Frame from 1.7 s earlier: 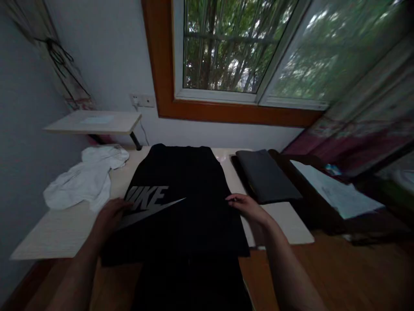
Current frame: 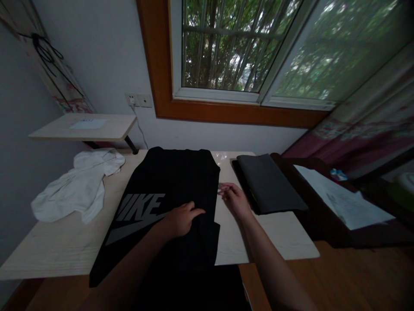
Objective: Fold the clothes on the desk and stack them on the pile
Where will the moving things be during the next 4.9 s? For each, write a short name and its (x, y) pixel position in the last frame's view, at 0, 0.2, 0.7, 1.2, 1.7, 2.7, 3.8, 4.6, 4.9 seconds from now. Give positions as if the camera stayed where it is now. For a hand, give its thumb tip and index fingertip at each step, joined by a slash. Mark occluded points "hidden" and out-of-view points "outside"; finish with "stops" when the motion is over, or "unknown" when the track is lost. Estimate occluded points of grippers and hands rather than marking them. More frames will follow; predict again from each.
black Nike shirt: (169, 206) (169, 204) (169, 203) (169, 205) (175, 207) (175, 206) (175, 208) (158, 209) (160, 211)
left hand: (190, 218)/(206, 214) (191, 222)/(198, 225) (182, 233)/(187, 241) (198, 252)/(202, 262) (154, 194)/(157, 186) (196, 216)/(210, 208) (218, 213)/(219, 202) (141, 201)/(147, 195) (139, 194)/(143, 191)
right hand: (225, 187)/(223, 186) (224, 185)/(222, 182) (213, 164)/(212, 161) (214, 171)/(212, 174) (216, 174)/(213, 175) (222, 171)/(218, 175) (218, 173)/(221, 174) (162, 169)/(158, 167) (177, 184)/(176, 183)

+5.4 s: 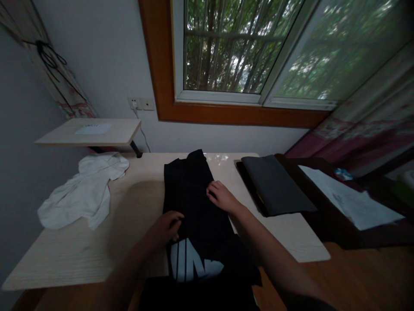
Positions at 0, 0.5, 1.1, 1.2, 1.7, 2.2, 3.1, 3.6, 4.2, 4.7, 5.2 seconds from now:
black Nike shirt: (199, 218) (205, 218) (200, 220) (200, 221) (202, 227) (203, 229) (205, 224) (205, 223) (204, 223) (203, 222) (195, 213)
left hand: (181, 223)/(184, 219) (176, 207)/(182, 206) (173, 204)/(179, 202) (173, 200)/(178, 198) (187, 171)/(180, 164) (176, 173)/(167, 161) (173, 174)/(169, 164) (182, 177)/(186, 171) (181, 178)/(186, 173) (179, 208)/(183, 202) (175, 183)/(177, 180)
right hand: (208, 194)/(207, 195) (215, 191)/(212, 192) (191, 191)/(192, 189) (192, 191)/(193, 189) (191, 199)/(190, 198) (183, 206)/(182, 204) (183, 222)/(181, 220) (182, 223)/(179, 223) (201, 205)/(195, 205) (218, 210)/(210, 201) (208, 196)/(204, 187)

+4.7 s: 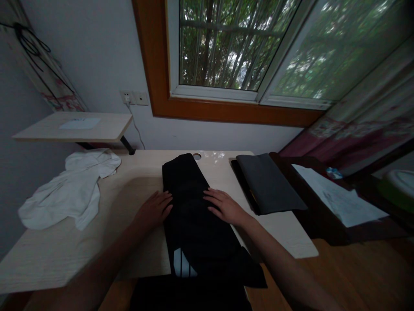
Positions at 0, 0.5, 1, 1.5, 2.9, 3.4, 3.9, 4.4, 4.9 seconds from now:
black Nike shirt: (195, 221) (188, 211) (187, 210) (188, 210) (188, 200) (185, 199) (186, 203) (185, 205) (184, 208)
left hand: (171, 207)/(175, 200) (167, 181)/(171, 178) (170, 177)/(172, 170) (166, 203)/(169, 192) (171, 203)/(178, 197) (180, 218)/(194, 214) (156, 227)/(171, 222) (152, 245)/(161, 244) (153, 256)/(154, 258)
right hand: (210, 209)/(203, 199) (201, 194)/(197, 185) (199, 182)/(195, 174) (206, 201)/(203, 191) (206, 210)/(207, 200) (205, 225)/(199, 221) (226, 235)/(218, 229) (224, 241)/(214, 236) (221, 251)/(214, 246)

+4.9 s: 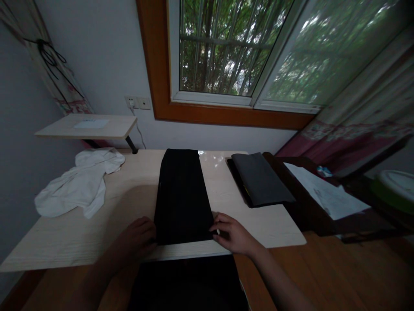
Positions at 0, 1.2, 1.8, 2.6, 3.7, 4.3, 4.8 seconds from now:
left hand: (154, 241)/(155, 242) (162, 187)/(157, 188) (164, 186)/(160, 182) (157, 189)/(156, 184) (170, 203)/(168, 191) (161, 203)/(159, 208) (160, 184)/(155, 184)
right hand: (216, 236)/(209, 233) (197, 212)/(192, 199) (198, 212)/(193, 200) (196, 223)/(190, 205) (198, 202)/(193, 194) (203, 207)/(201, 210) (200, 206)/(196, 205)

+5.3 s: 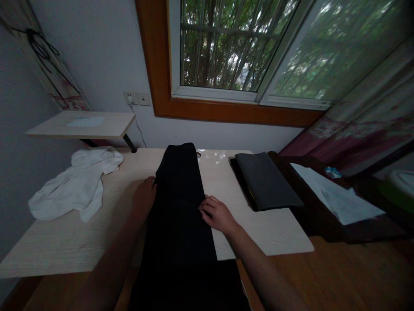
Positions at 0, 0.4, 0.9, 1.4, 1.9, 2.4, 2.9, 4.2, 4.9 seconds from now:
black Nike shirt: (179, 207) (180, 209) (178, 208) (179, 210) (184, 212) (185, 216) (185, 218) (183, 215) (181, 213)
left hand: (154, 185)/(155, 180) (183, 197)/(185, 187) (175, 200)/(176, 186) (177, 208)/(180, 195) (176, 198)/(179, 190) (176, 198)/(178, 186) (174, 202)/(177, 188) (181, 176)/(182, 167) (176, 172)/(177, 163)
right hand: (202, 211)/(197, 211) (196, 228)/(194, 212) (195, 225)/(192, 208) (201, 211)/(199, 212) (201, 215)/(200, 216) (199, 221)/(207, 228) (183, 199)/(179, 186) (187, 172)/(189, 162) (202, 169)/(200, 161)

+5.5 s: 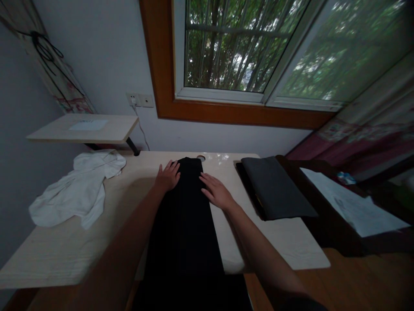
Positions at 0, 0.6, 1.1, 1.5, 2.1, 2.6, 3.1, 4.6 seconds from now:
left hand: (179, 173)/(181, 164) (180, 175)/(186, 164) (188, 196)/(190, 183) (167, 199)/(169, 185) (167, 192)/(168, 180) (167, 187)/(169, 176) (167, 183)/(168, 172) (178, 201)/(181, 187)
right hand: (203, 190)/(199, 177) (203, 193)/(198, 183) (206, 190)/(199, 182) (205, 190)/(199, 181) (183, 202)/(181, 187) (194, 192)/(193, 180) (207, 204)/(203, 190) (205, 197)/(198, 187)

